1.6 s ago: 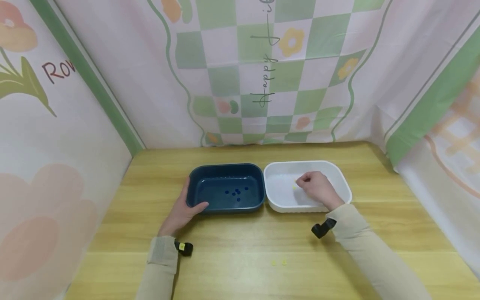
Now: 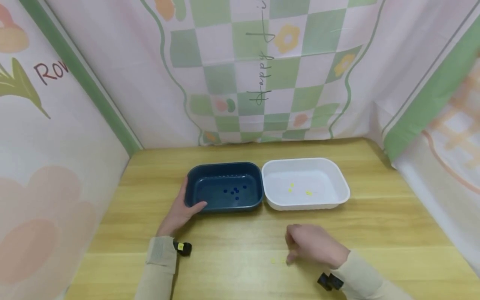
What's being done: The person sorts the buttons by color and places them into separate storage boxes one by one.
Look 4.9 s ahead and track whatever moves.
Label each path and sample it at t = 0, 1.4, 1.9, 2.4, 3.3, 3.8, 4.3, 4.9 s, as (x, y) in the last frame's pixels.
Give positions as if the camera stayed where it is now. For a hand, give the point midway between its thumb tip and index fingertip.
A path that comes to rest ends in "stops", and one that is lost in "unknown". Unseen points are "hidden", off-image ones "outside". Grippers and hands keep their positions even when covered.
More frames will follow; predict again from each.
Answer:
small yellow button: (283, 261) (283, 261) hidden hidden hidden hidden hidden (278, 236)
right hand: (297, 251) (296, 245) (284, 256) (293, 258) (298, 251) (298, 251) (299, 251) (289, 239)

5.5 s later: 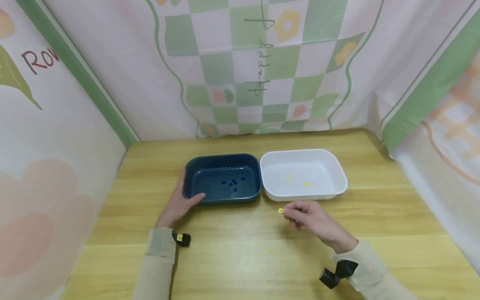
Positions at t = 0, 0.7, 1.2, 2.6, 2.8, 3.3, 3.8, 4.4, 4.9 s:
small yellow button: (281, 211) (285, 199) (290, 184) (294, 165) (295, 164) (298, 166) (298, 166) (290, 179) (290, 179)
right hand: (293, 214) (298, 202) (302, 187) (305, 166) (306, 166) (309, 166) (309, 166) (309, 166) (290, 199)

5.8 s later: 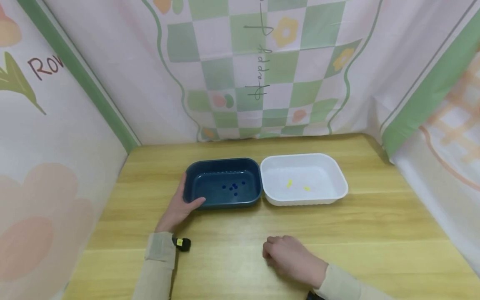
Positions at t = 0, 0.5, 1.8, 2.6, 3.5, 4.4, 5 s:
small yellow button: hidden hidden (263, 239) (266, 232) (275, 206) (292, 174) (297, 167)
right hand: (279, 259) (282, 260) (275, 238) (278, 232) (287, 208) (303, 176) (309, 168)

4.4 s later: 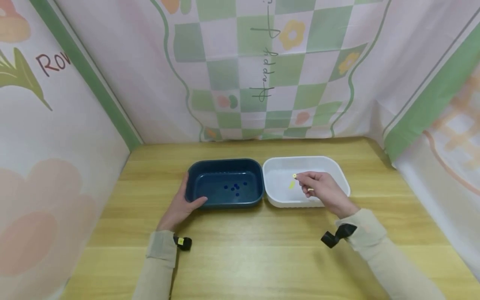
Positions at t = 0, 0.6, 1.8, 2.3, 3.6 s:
small yellow button: (295, 176) (300, 169) (301, 168) (302, 169) (299, 185)
right hand: (306, 179) (312, 170) (311, 170) (312, 170) (307, 179)

